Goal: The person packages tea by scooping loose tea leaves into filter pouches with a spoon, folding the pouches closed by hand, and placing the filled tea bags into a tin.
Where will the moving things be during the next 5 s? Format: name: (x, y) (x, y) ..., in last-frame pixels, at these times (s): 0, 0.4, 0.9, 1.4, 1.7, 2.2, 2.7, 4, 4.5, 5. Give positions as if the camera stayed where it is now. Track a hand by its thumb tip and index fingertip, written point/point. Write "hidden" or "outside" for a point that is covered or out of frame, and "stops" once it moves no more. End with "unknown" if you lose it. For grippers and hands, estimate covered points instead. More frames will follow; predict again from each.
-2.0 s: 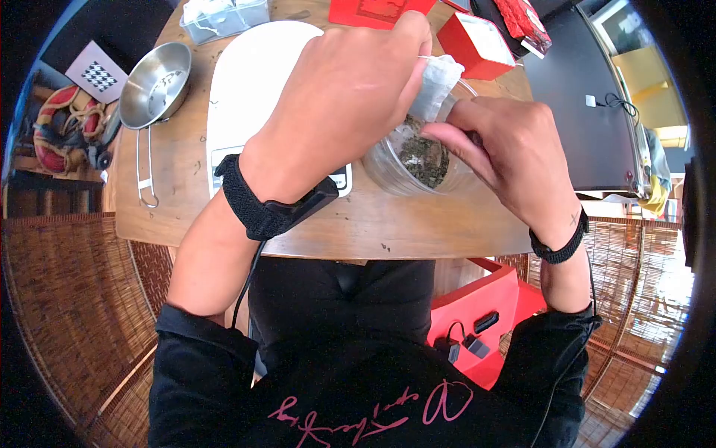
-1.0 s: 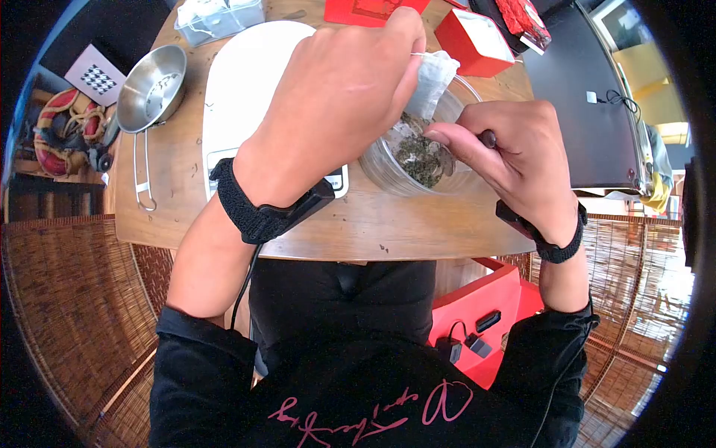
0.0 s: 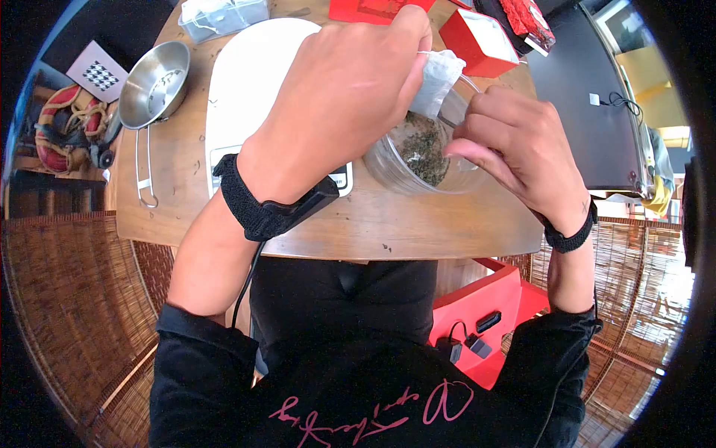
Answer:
metal spoon: (449, 123) (446, 117) (449, 113) (452, 114) (466, 158) (455, 146) (456, 131) (432, 145) (433, 123) (432, 147)
left hand: (430, 61)/(424, 50) (430, 60)/(425, 47) (425, 57)/(411, 48) (426, 57)/(411, 47) (425, 58)/(411, 50) (422, 57)/(408, 48) (426, 55)/(411, 48) stops
right hand: (451, 156)/(468, 134) (463, 147)/(472, 132) (470, 133)/(479, 124) (475, 131)/(488, 124) (482, 148)/(496, 151) (468, 152)/(487, 153) (469, 155)/(488, 149) (445, 182)/(465, 161) (467, 169)/(465, 143) (468, 167)/(459, 146)

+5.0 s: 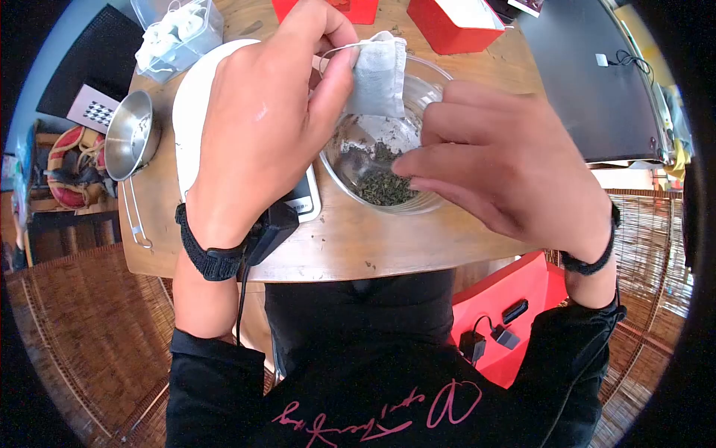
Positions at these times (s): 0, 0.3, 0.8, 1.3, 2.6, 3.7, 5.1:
metal spoon: (386, 160) (398, 135) (435, 132) (419, 144) (472, 120) (439, 136) (447, 89)
white filter tea pouch: (378, 76) (378, 75) (379, 75) (383, 77) (390, 118) (387, 104) (379, 118)
left hand: (353, 54)/(343, 45) (369, 53)/(360, 42) (344, 55)/(338, 46) (341, 54)/(337, 43) (359, 108)/(359, 93) (353, 100)/(356, 87) (354, 105)/(360, 94)
right hand: (436, 176)/(420, 153) (451, 153)/(449, 135) (470, 121)/(480, 108) (444, 134)/(448, 123) (532, 107)/(539, 96) (469, 111)/(475, 110) (534, 88)/(531, 70)

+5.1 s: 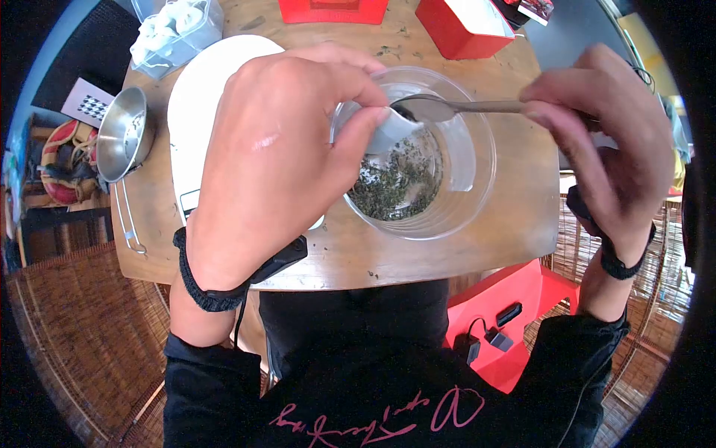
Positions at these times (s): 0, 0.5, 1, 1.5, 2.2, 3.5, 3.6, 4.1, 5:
metal spoon: (475, 108) (537, 125) (435, 146) stops
white filter tea pouch: (392, 127) (416, 89) (430, 95) (439, 89) (457, 103) (462, 102) (472, 86) (515, 40) (512, 32)
left hand: (366, 112)/(372, 100) (378, 92)/(378, 79) (398, 89)/(398, 75) (394, 86)/(389, 76) (391, 63)/(379, 57) (399, 68)/(395, 43) (399, 65)/(397, 33) (403, 102)/(405, 55) (393, 64)/(394, 30)
right hand: (554, 108)/(554, 90) (583, 108)/(587, 104) (471, 104)/(475, 79) (464, 102)/(475, 71) (431, 115)/(434, 88) (461, 98)/(463, 50) (496, 67)/(486, 35) (551, 27)/(543, 16) (541, 25)/(544, 16)

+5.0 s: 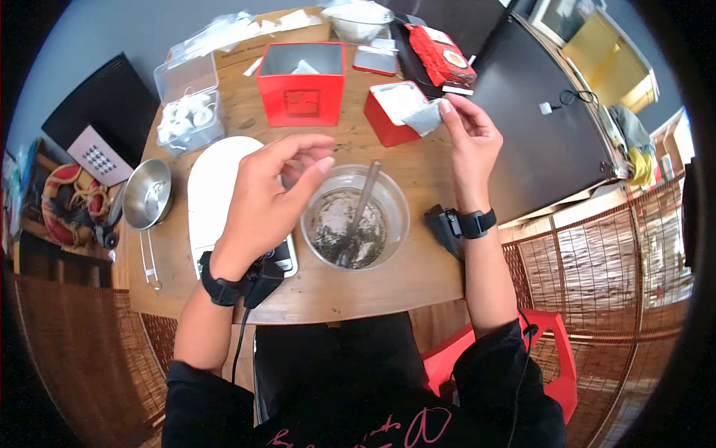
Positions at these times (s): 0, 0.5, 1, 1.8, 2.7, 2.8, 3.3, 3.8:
white filter tea pouch: (424, 118) (417, 127) (412, 143) (342, 70) (396, 136) (399, 140) (396, 162) (394, 170)
left hand: (328, 166)/(329, 144) (341, 167)/(341, 142) (398, 165)/(405, 100) (343, 75)/(333, 47) (402, 137)/(376, 94) (397, 138)/(375, 106) (391, 141)/(381, 128) (372, 158)/(363, 148)
right hand: (444, 105)/(449, 95) (436, 111)/(445, 95) (417, 127)/(434, 96) (432, 114)/(426, 107) (402, 156)/(385, 134) (403, 158)/(386, 135) (415, 151)/(401, 130) (409, 151)/(400, 142)

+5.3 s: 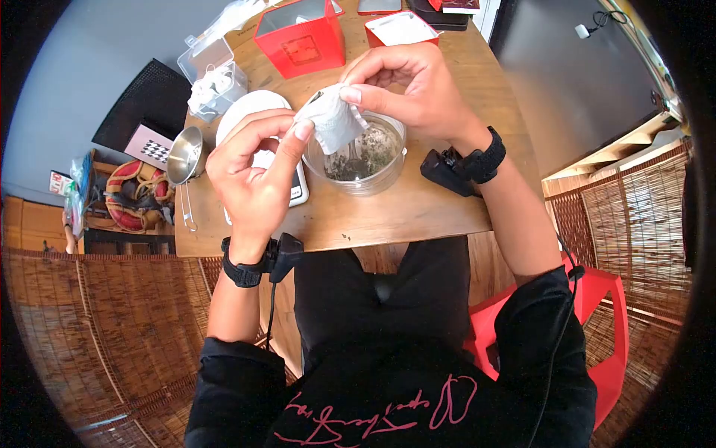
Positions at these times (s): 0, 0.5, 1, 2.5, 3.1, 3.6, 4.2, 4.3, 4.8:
white filter tea pouch: (332, 118) (306, 104) (311, 124) (328, 118) (334, 107) (344, 92) (392, 28) (387, 30) (369, 30)
left hand: (308, 129)/(297, 118) (302, 135)/(288, 116) (304, 120)/(289, 104) (296, 123)/(294, 107) (302, 110)/(302, 101) (300, 71)/(312, 69) (321, 113)/(326, 99) (320, 113)/(325, 102) (316, 113)/(323, 109)
right hand: (347, 95)/(343, 89) (361, 56)/(354, 59) (387, 24)/(378, 52) (347, 114)/(349, 107) (358, 103)/(359, 99) (363, 85)/(364, 83) (413, 18)/(416, 18) (404, 18)/(414, 12) (282, 14)/(298, 14)

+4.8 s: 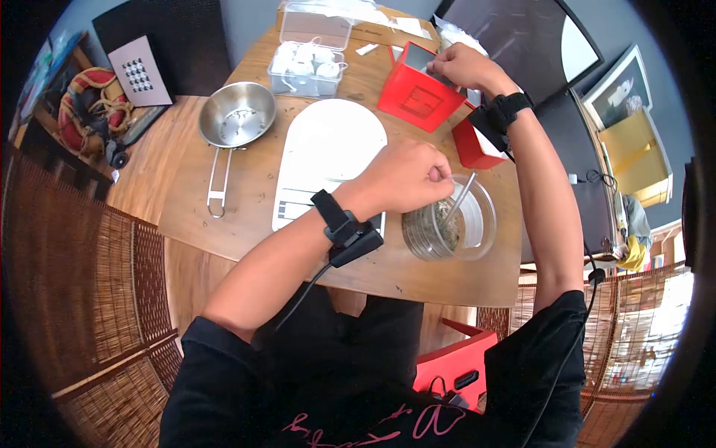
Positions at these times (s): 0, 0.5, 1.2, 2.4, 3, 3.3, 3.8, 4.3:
white filter tea pouch: hidden hidden (425, 62) (466, 148) (474, 179) (485, 181) (484, 184) (477, 182)
left hand: (447, 183)/(440, 178) (446, 185)/(439, 179) (446, 183)/(438, 177) (464, 166)/(459, 142) (461, 172)/(463, 159) (459, 154)/(456, 149) (468, 184)/(470, 166) (462, 174)/(460, 164)
right hand: (430, 61)/(435, 69) (424, 68)/(425, 78) (445, 52)/(442, 62) (483, 160)/(484, 144) (483, 178)/(487, 172) (500, 175)/(502, 171) (493, 184)/(497, 179) (489, 183)/(494, 179)

